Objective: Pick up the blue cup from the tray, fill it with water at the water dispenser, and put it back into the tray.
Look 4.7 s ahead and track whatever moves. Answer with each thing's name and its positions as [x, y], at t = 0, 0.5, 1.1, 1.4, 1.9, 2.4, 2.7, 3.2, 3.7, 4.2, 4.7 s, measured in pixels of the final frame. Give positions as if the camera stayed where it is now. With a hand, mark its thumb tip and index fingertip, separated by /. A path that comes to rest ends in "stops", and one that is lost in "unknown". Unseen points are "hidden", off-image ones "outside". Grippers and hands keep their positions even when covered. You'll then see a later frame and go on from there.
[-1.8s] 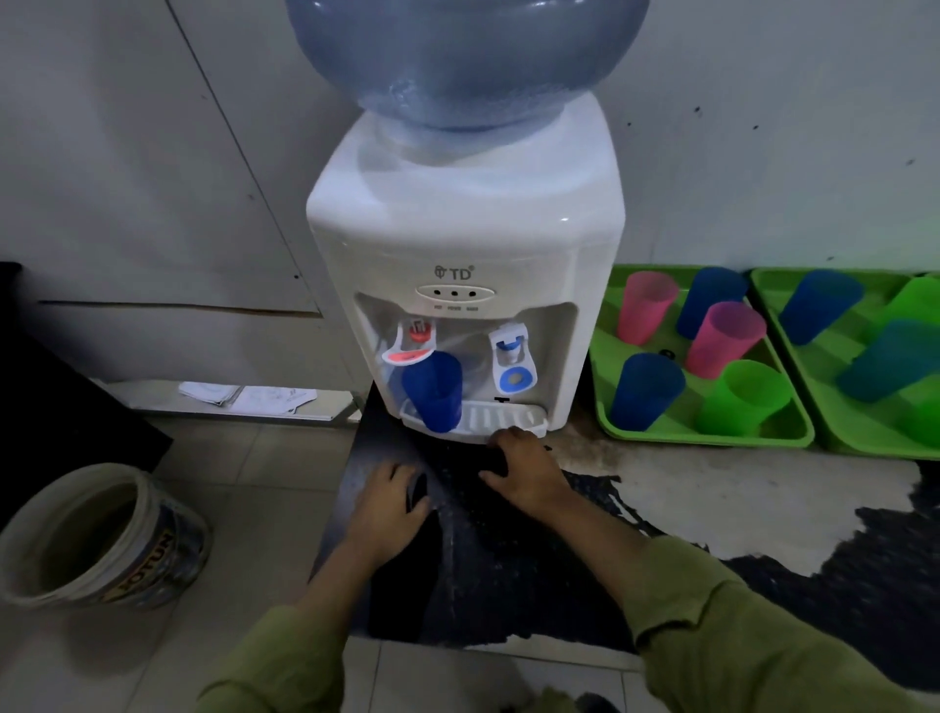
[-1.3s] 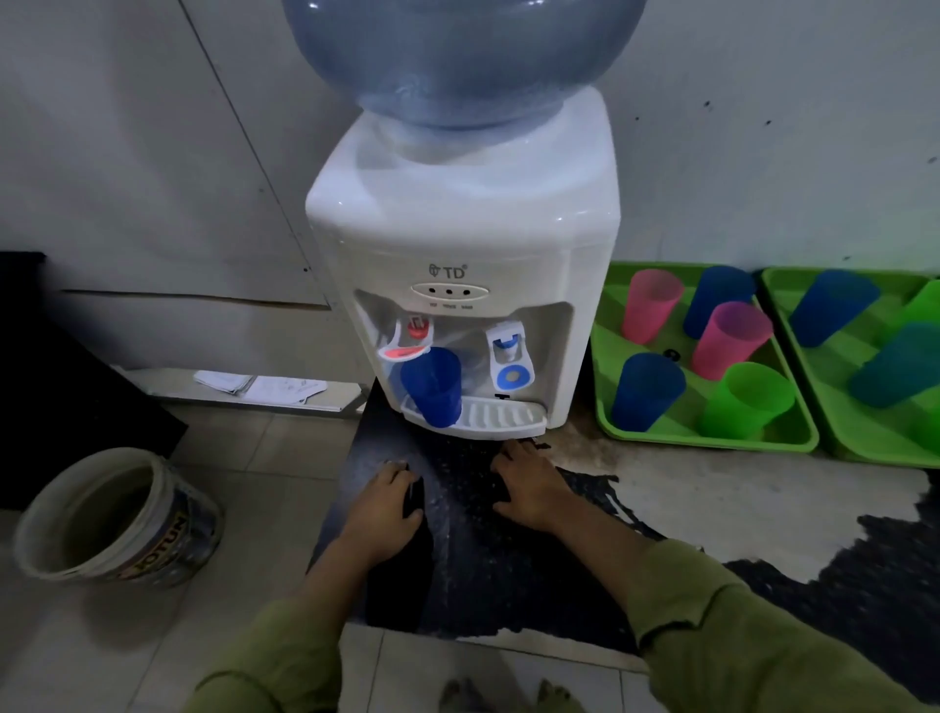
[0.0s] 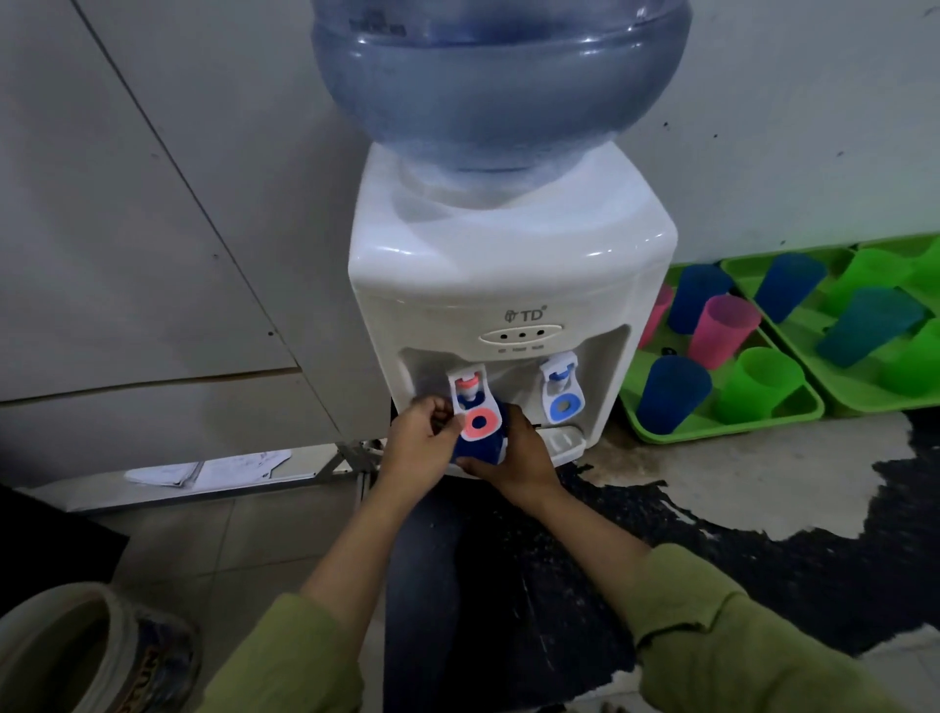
dark blue plastic cup: [480, 444] [491, 446] [578, 470] [724, 472] [900, 399] [878, 362] stops
light blue plastic cup: [867, 326] [867, 326] [867, 326] [867, 326] [867, 326] [867, 326] [867, 326] [867, 326] [867, 326] [858, 300] [903, 259]
left hand: [463, 414]/[462, 415] [458, 412]/[460, 412] [491, 427]/[459, 422] [636, 468]/[621, 462] [805, 498]/[763, 463] [809, 503]/[763, 462] [808, 504]/[763, 462] [922, 404]/[913, 396] [912, 320]/[859, 276] [904, 314]/[852, 274] outside/[903, 217]
right hand: [459, 460]/[491, 406] [472, 473]/[501, 425] [578, 510]/[589, 451] [729, 506]/[729, 450] [891, 426]/[914, 385] [861, 375]/[892, 349] [859, 383]/[887, 355] outside [934, 312]/outside [925, 322]/[928, 314] [930, 291]/[929, 278]

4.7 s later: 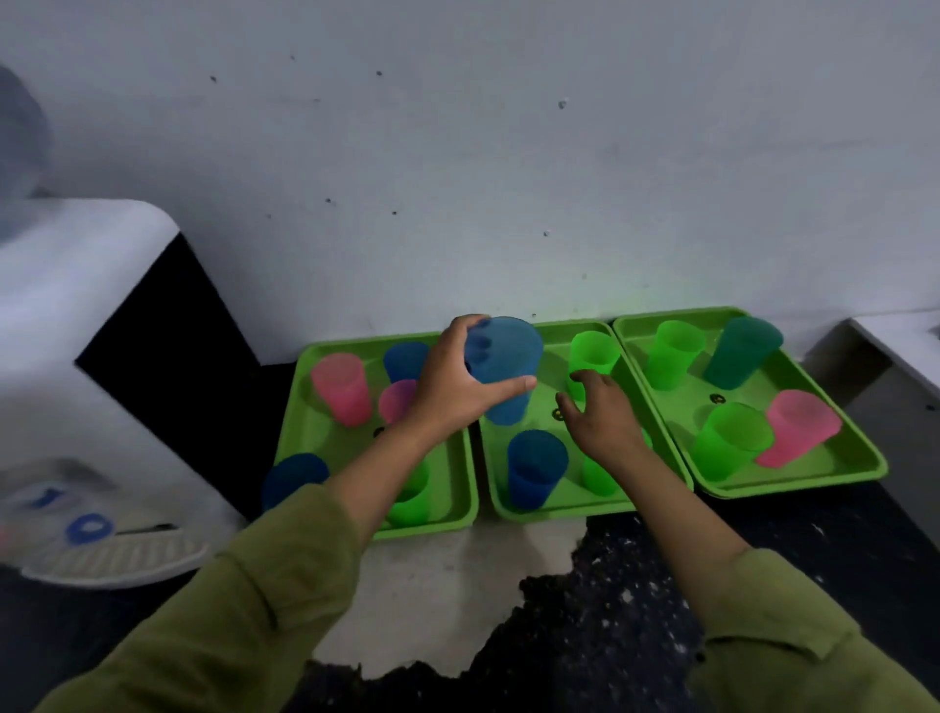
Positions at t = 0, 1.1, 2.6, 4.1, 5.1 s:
light blue plastic cup: [504, 365] [62, 646] outside stops
left hand: [532, 379]/[490, 322] [45, 672]/[50, 579] outside outside outside
right hand: [558, 395]/[575, 376] [123, 507]/[159, 479] outside outside outside

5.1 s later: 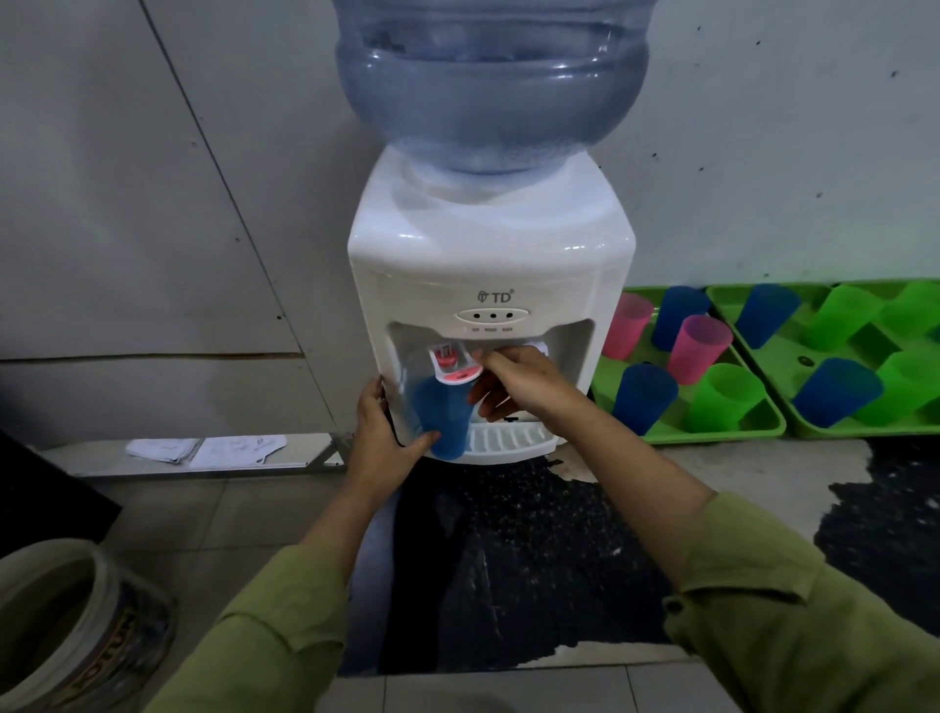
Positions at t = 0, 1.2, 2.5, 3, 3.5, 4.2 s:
light blue plastic cup: [442, 418] [441, 421] [495, 472] [720, 432] [879, 307] [850, 313]
red and white tap lever: [458, 372] [450, 402] stops
left hand: [439, 434]/[385, 375] [436, 437]/[390, 387] [528, 497]/[479, 471] [760, 458]/[700, 412] [931, 329]/[854, 287] [876, 336]/[829, 300]
right hand: [474, 349]/[465, 378] [467, 389]/[474, 408] [593, 453]/[588, 446] [812, 423]/[797, 407] [929, 319]/[918, 308] [901, 291]/[896, 279]

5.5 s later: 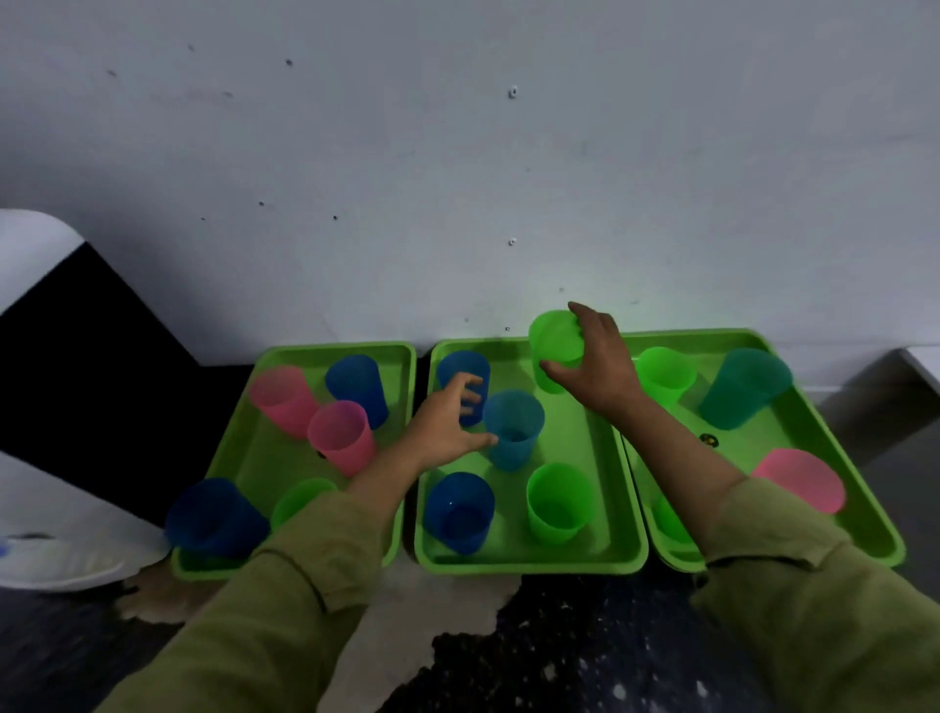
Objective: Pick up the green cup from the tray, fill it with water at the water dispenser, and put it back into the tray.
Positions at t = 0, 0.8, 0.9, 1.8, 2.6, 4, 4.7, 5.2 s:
green plastic cup: [557, 348] [290, 429] [241, 462] [31, 611] [7, 562] [27, 555] [42, 549] [42, 548]
left hand: [500, 441]/[482, 383] [215, 488]/[208, 449] [170, 519]/[166, 479] outside outside [11, 586]/[5, 521] [22, 582]/[16, 511] [25, 582]/[17, 512]
right hand: [544, 364]/[572, 304] [248, 441]/[319, 374] [193, 475]/[271, 407] outside/[57, 549] outside/[33, 530] outside outside outside

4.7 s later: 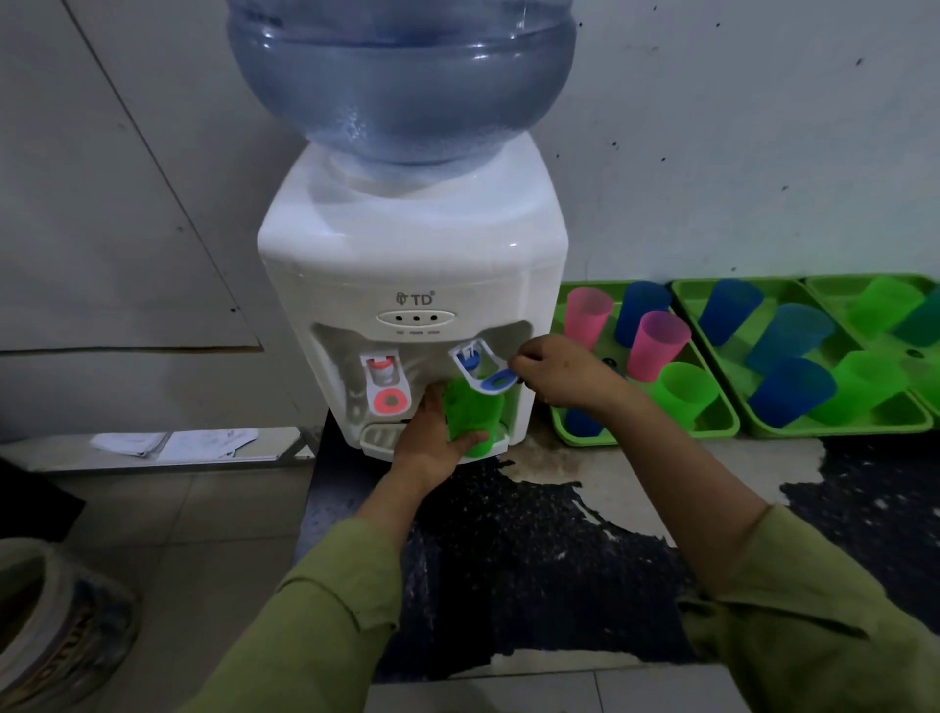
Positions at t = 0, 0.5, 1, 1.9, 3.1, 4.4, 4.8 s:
green plastic cup: [474, 415] [473, 414] [475, 414] [468, 417] [564, 468] [840, 240] [819, 279]
blue and white tap lever: [496, 379] [497, 380] [496, 381] [479, 409] [499, 400] stops
left hand: [487, 433]/[446, 385] [487, 434]/[446, 386] [487, 434]/[448, 387] [489, 433]/[453, 396] [584, 475]/[522, 448] [851, 253]/[807, 215] [827, 297]/[790, 263]
right hand: [511, 359]/[524, 384] [513, 360]/[517, 385] [513, 359]/[517, 384] [496, 397]/[506, 416] [681, 428]/[678, 405] [858, 278]/[856, 269] [834, 324]/[827, 315]

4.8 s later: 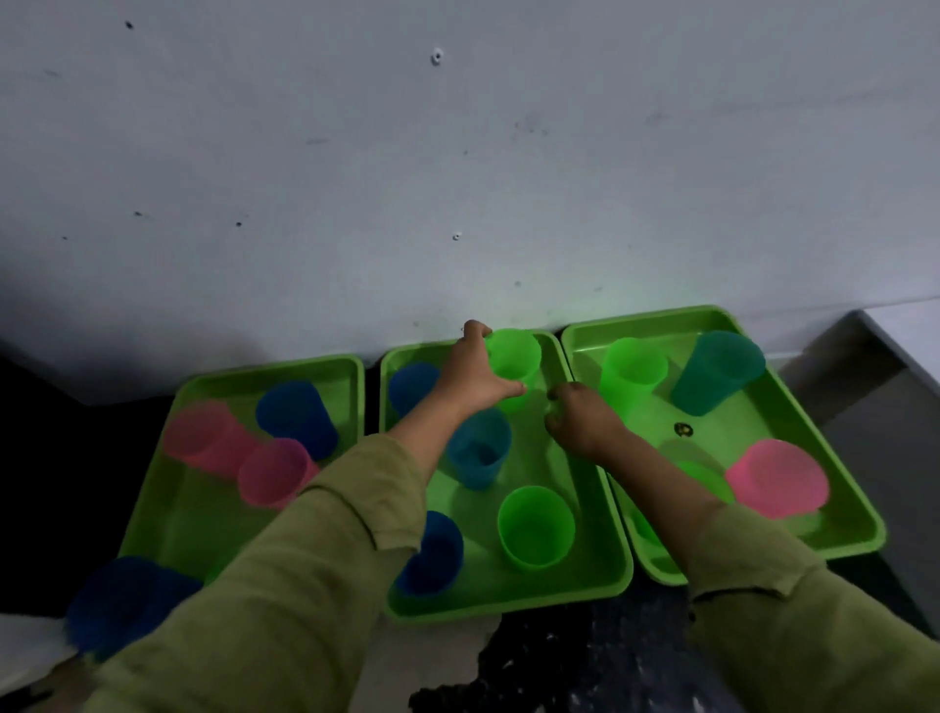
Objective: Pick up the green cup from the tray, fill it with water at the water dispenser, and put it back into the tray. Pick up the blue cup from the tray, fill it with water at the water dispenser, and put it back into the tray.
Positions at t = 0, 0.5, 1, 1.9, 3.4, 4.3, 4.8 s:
green plastic cup: [511, 365] [520, 383] stops
dark blue plastic cup: [413, 390] [413, 390] [413, 390] [402, 397] outside outside outside
left hand: [525, 388]/[488, 336] [531, 407]/[496, 349] [499, 364]/[481, 332] [417, 414]/[385, 359] outside outside outside
right hand: [548, 418]/[555, 396] [554, 426]/[556, 403] [550, 416]/[559, 389] [542, 403]/[554, 377] outside outside outside

